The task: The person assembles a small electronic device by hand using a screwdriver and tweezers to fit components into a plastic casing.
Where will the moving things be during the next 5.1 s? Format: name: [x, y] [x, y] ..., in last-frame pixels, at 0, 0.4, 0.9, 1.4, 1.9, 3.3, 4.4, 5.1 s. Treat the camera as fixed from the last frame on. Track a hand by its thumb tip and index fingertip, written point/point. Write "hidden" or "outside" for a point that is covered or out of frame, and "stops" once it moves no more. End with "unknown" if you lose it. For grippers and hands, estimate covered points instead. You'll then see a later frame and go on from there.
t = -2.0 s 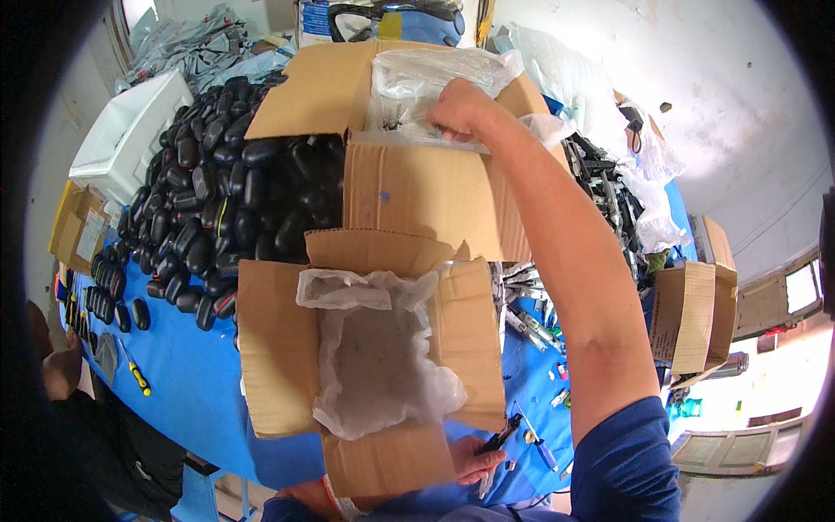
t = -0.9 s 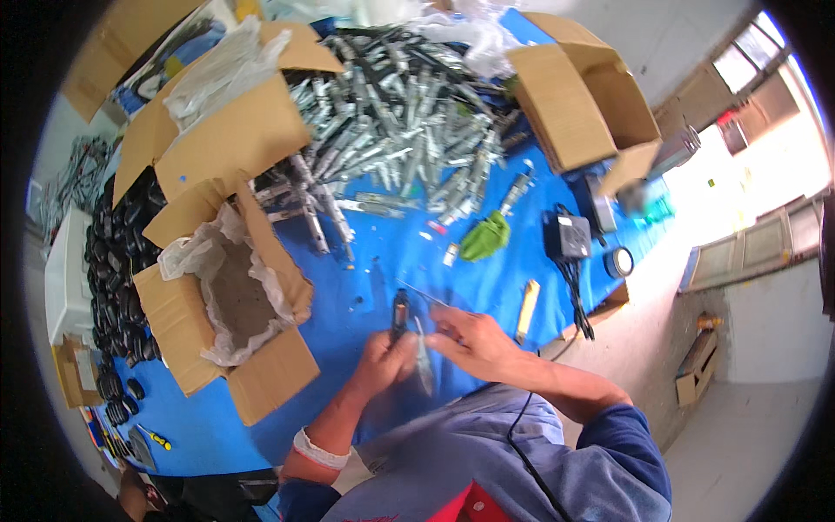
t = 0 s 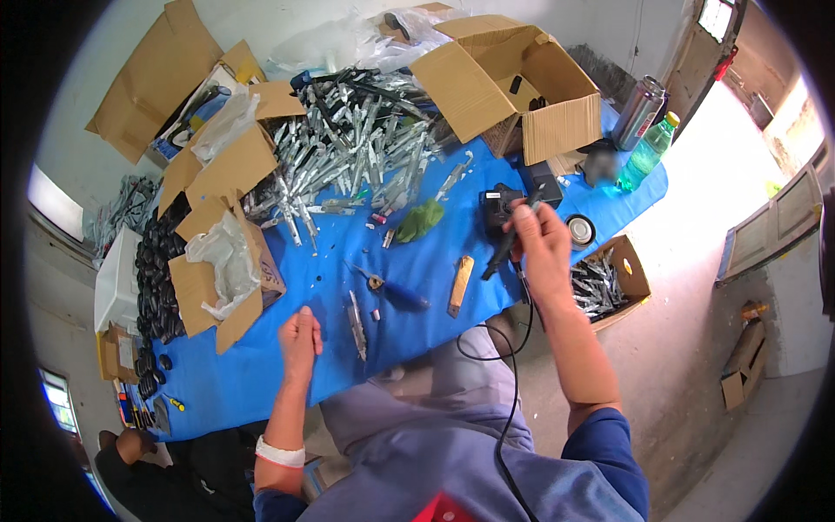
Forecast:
long black plastic device casing: [510, 238] [591, 112] [544, 66] [530, 90] [527, 105] [539, 113] [538, 105] hidden
left hand: [308, 309]/[316, 331] [333, 302]/[330, 319] [331, 308]/[328, 321] [329, 312]/[325, 326] [335, 311]/[330, 325] [333, 324]/[329, 336] [332, 322]/[328, 335] [344, 314]/[337, 327]
right hand: [521, 209]/[512, 215] [610, 89]/[599, 109] [542, 42]/[546, 57] [519, 78]/[529, 84] [513, 90]/[518, 88] [521, 92]/[527, 93] [524, 93]/[531, 91] [461, 216]/[436, 237]

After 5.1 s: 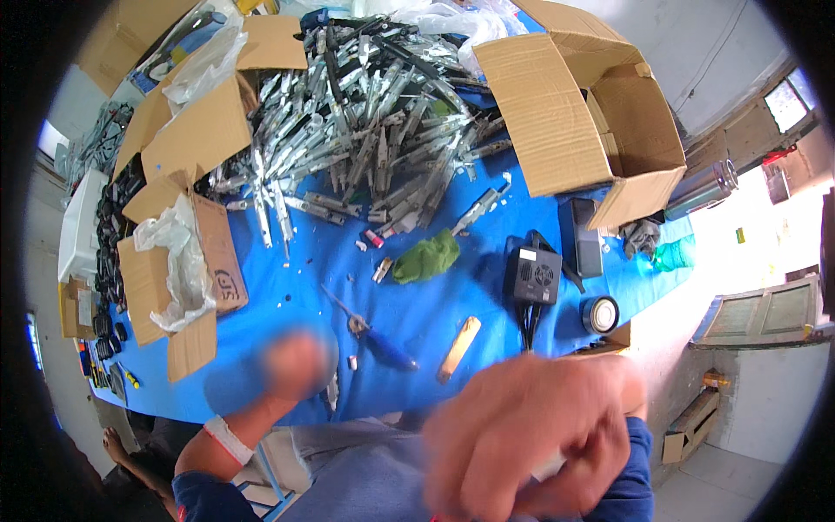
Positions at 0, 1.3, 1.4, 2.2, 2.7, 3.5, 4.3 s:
long black plastic device casing: [417, 63] [417, 63] [417, 63] [355, 75] [317, 309] [312, 340] [320, 347]
small black plastic cover: hidden hidden hidden hidden hidden [326, 316] [455, 264]
left hand: [315, 341]/[305, 355] [323, 334]/[315, 344] [323, 333]/[317, 342] [293, 330]/[296, 350] [278, 323]/[304, 349] [327, 354]/[326, 353] [319, 355]/[328, 363]
right hand: [544, 514]/[496, 510] outside outside [368, 85]/[375, 89] [337, 351]/[344, 347] [314, 342]/[328, 312] [458, 277]/[463, 251]

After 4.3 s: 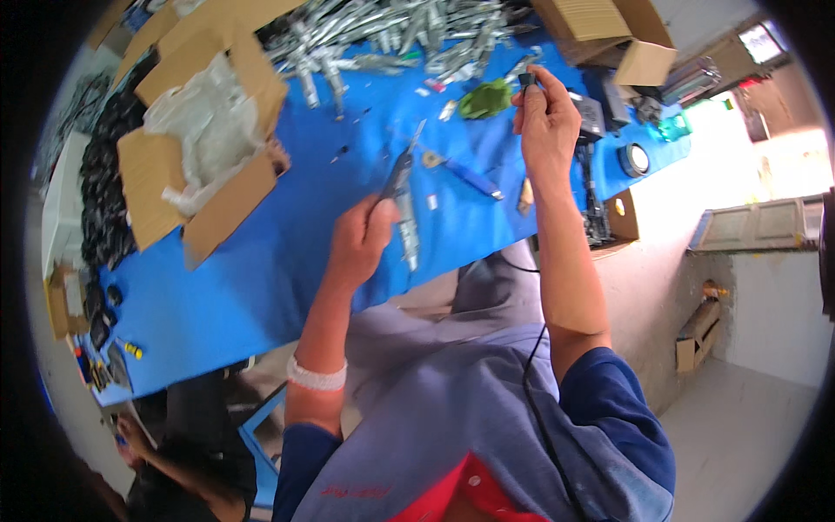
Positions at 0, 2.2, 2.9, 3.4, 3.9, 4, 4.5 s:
long black plastic device casing: [393, 187] [357, 186] stops
blue-handled screwdriver: [463, 171] [504, 193] [498, 198] [494, 203] [488, 204] [487, 204] [494, 196]
left hand: [386, 205]/[390, 222] [350, 184]/[379, 211] [350, 186]/[378, 212] [347, 185]/[376, 212] [346, 185]/[376, 212] [346, 185]/[376, 212] [354, 187]/[380, 213]
right hand: [533, 90]/[531, 73] [556, 199]/[537, 194] [544, 204]/[528, 200] [540, 209]/[522, 203] [535, 209]/[518, 203] [535, 209]/[518, 203] [541, 204]/[525, 197]

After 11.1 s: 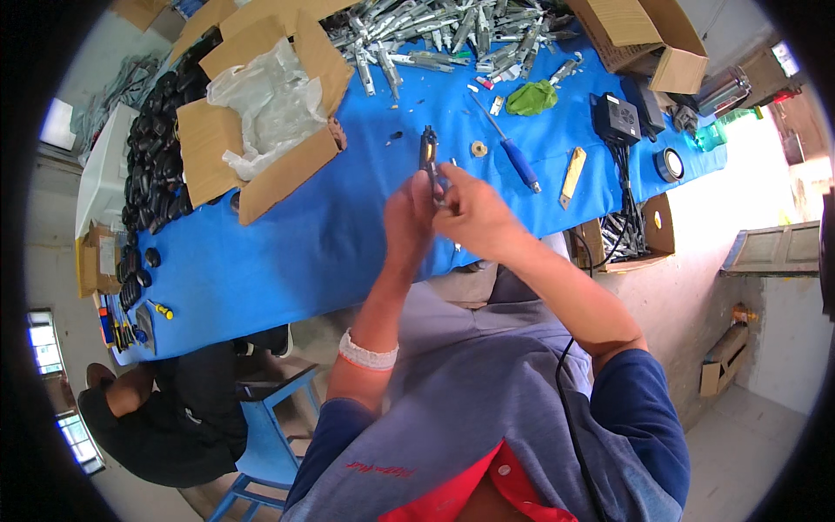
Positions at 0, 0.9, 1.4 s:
long black plastic device casing: [431, 167] [432, 177] [713, 29]
left hand: [425, 175]/[436, 194] [415, 181]/[435, 208] [416, 187]/[425, 213]
right hand: [449, 206]/[440, 175] [417, 165]/[430, 172] [699, 12]/[699, 20]

